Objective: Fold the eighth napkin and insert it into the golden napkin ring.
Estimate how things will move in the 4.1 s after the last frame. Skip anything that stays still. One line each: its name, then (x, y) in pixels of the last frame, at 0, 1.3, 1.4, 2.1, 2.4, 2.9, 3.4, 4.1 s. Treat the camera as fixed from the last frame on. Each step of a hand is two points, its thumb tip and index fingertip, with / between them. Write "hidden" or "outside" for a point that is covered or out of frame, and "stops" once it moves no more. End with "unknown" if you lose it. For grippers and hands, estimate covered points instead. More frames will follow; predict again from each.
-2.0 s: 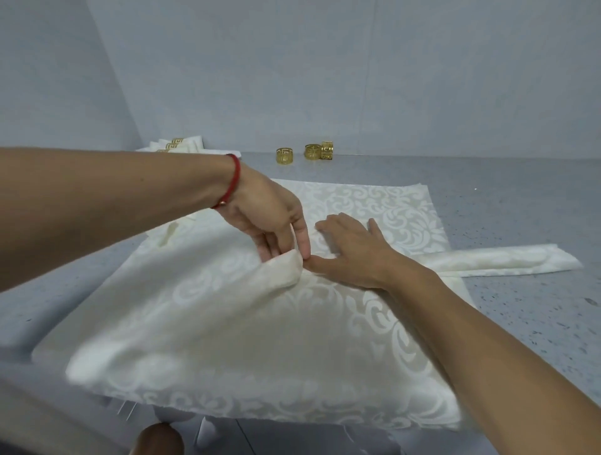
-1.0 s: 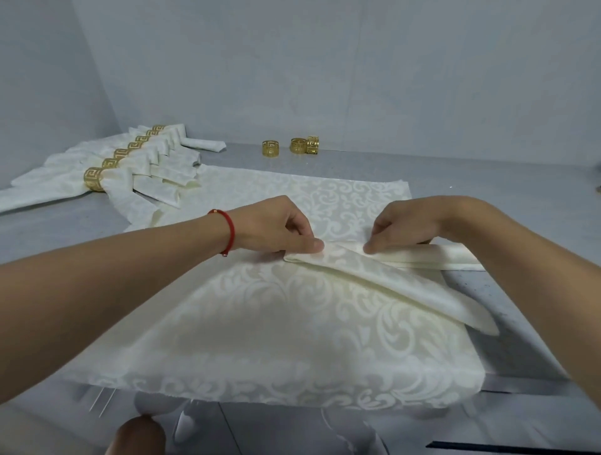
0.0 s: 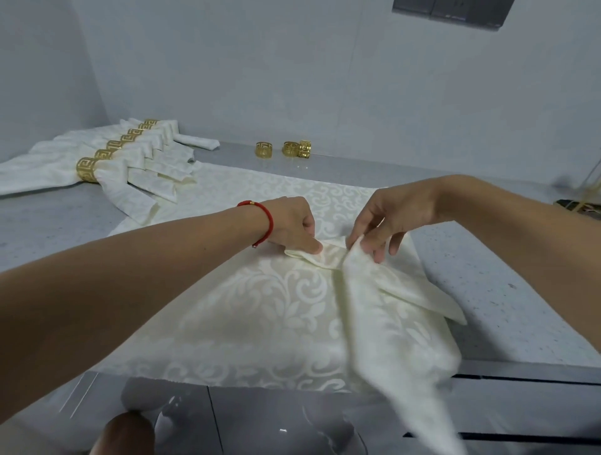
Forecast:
cream damask napkin (eighth): (334, 255) (333, 250) (334, 250) (331, 249) (332, 246) (293, 191) (244, 169) (247, 162)
golden napkin ring: (304, 148) (304, 148) (304, 148) (304, 148) (304, 148) (304, 148) (304, 148) (343, 159)
left hand: (320, 246)/(305, 246) (333, 241)/(318, 239) (331, 248)/(315, 241) (328, 255)/(318, 238) (325, 247)/(323, 237) (277, 203)/(274, 191) (230, 175)/(228, 175) (232, 172)/(228, 173)
right hand: (363, 249)/(353, 249) (331, 239)/(318, 242) (333, 239)/(320, 244) (334, 242)/(327, 244) (337, 236)/(329, 240) (352, 167)/(344, 178) (304, 155)/(311, 139) (336, 162)/(340, 154)

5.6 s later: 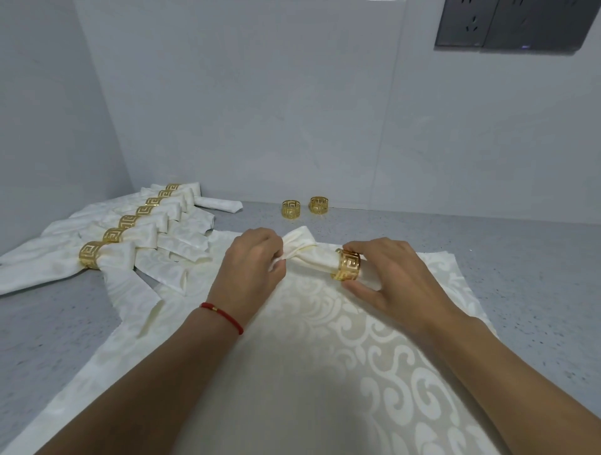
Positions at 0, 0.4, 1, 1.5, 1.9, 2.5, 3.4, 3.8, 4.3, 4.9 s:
cream damask napkin (eighth): (299, 246) (317, 261) (329, 274) (327, 280) (329, 273) (328, 269) (329, 276) stops
golden napkin ring: (347, 265) (344, 264) (348, 269) (335, 280) (329, 272) (320, 270) (321, 279) (310, 276) (327, 273) (326, 275)
left hand: (273, 263)/(270, 260) (294, 280)/(295, 275) (310, 295)/(305, 287) (312, 291)/(309, 287) (311, 284)/(312, 269) (320, 272)/(317, 262) (335, 281)/(326, 253) (327, 284)/(323, 259) (314, 267)/(314, 254) (312, 275)/(306, 262)
right hand: (346, 279)/(346, 253) (339, 275)/(342, 253) (346, 286)/(344, 253) (333, 297)/(328, 261) (346, 257)/(341, 261) (357, 252)/(353, 252) (340, 259)/(336, 256) (340, 263)/(339, 264) (331, 283)/(336, 246) (333, 267)/(339, 239)

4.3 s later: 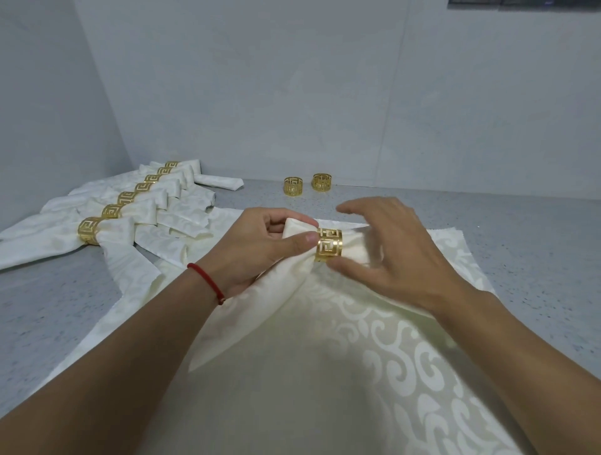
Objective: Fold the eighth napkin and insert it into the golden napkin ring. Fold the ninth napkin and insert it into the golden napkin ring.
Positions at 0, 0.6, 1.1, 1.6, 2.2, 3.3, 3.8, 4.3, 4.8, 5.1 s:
cream damask napkin (eighth): (328, 246) (328, 248) (304, 240) (74, 266) (88, 247) (73, 246) stops
golden napkin ring: (329, 245) (328, 248) (302, 240) (54, 267) (72, 247) (64, 248) stops
cream damask napkin (ninth): (295, 313) (295, 313) (295, 313) (295, 313) (295, 313) (313, 331) (374, 350) (377, 405) (380, 435) (356, 379)
left hand: (316, 239)/(316, 228) (313, 249)/(307, 236) (277, 230)/(281, 218) (26, 254)/(46, 248) (43, 227)/(55, 214) (268, 258)/(263, 267) (349, 253)/(353, 252) (395, 442)/(413, 438) outside (300, 395)/(350, 384)
right hand: (333, 256)/(339, 219) (336, 240)/(342, 212) (321, 215)/(335, 244) (93, 259)/(118, 267) (111, 231)/(126, 241) (455, 241)/(471, 248) (597, 338)/outside outside (400, 426)/(427, 438) (375, 363)/(417, 376)

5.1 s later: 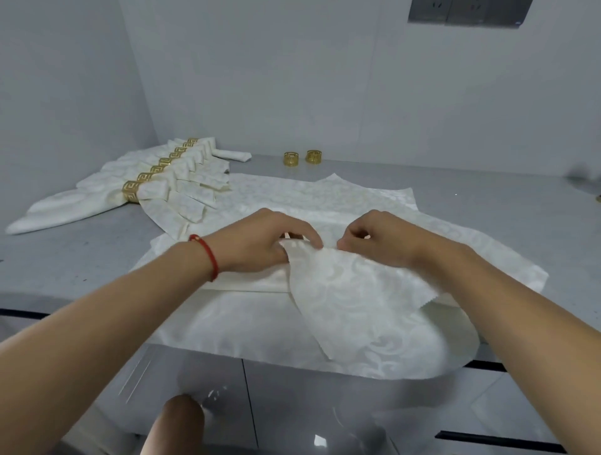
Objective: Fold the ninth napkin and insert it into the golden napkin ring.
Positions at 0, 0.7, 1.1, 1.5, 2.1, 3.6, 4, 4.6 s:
left hand: (296, 252)/(323, 245) (291, 236)/(289, 240) (301, 196)/(294, 201) (308, 191)/(303, 194) (315, 191)/(314, 189) (344, 186)/(346, 192) (341, 190)/(345, 189) (335, 184)/(346, 187)
right hand: (339, 242)/(365, 253) (377, 239)/(410, 259) (370, 188)/(386, 217) (383, 199)/(393, 204) (359, 201)/(356, 204) (357, 193)/(352, 191) (357, 194)/(358, 195) (360, 192)/(360, 196)

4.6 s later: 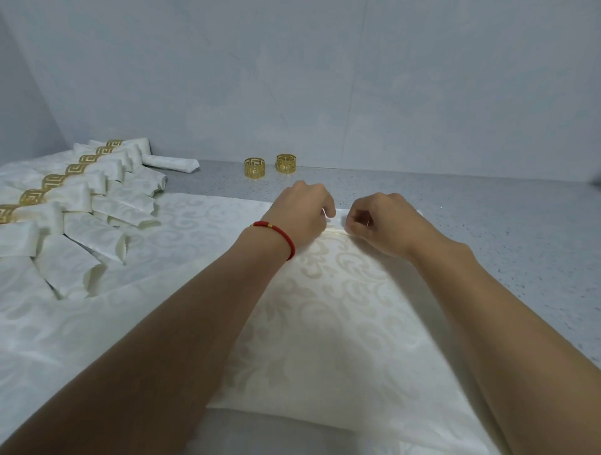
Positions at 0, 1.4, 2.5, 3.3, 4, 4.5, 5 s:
cream damask napkin (ninth): (319, 324) (322, 308) (329, 312) (330, 310) (333, 304) (335, 305) (335, 313)
left hand: (316, 211)/(332, 213) (309, 218)/(307, 223) (280, 238)/(302, 241) (285, 249)/(299, 256) (288, 259)/(299, 263) (296, 262)/(294, 263) (306, 277)/(293, 283)
right hand: (352, 223)/(352, 228) (370, 226)/(368, 227) (390, 253)/(370, 249) (387, 265)/(375, 263) (392, 274)/(383, 270) (384, 277)/(384, 275) (379, 293)/(380, 288)

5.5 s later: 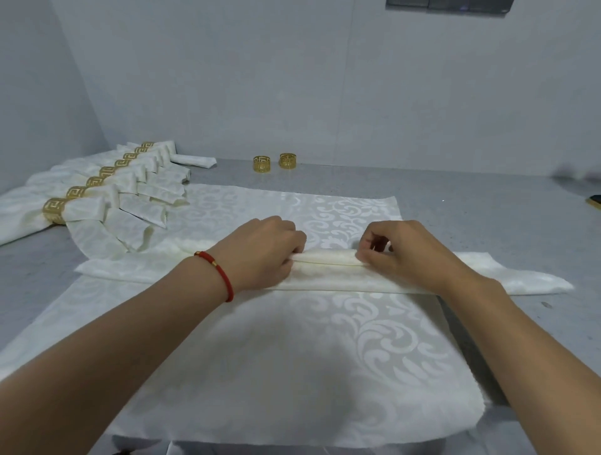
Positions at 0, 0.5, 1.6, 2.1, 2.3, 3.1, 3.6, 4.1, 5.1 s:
cream damask napkin (ninth): (327, 267) (323, 275) (298, 283) (303, 285) (304, 287) (339, 285) (339, 287) (340, 287) (346, 289)
left hand: (294, 250)/(295, 253) (287, 257)/(293, 265) (286, 270)/(281, 263) (292, 282)/(288, 274) (276, 275)/(288, 285) (312, 281)/(319, 274) stops
right hand: (361, 252)/(365, 255) (370, 273)/(361, 265) (295, 274)/(302, 245) (294, 280)/(303, 252) (295, 278)/(304, 247) (369, 275)/(390, 281) (364, 280)/(373, 277) (430, 295)/(375, 287) (391, 285)/(397, 291)

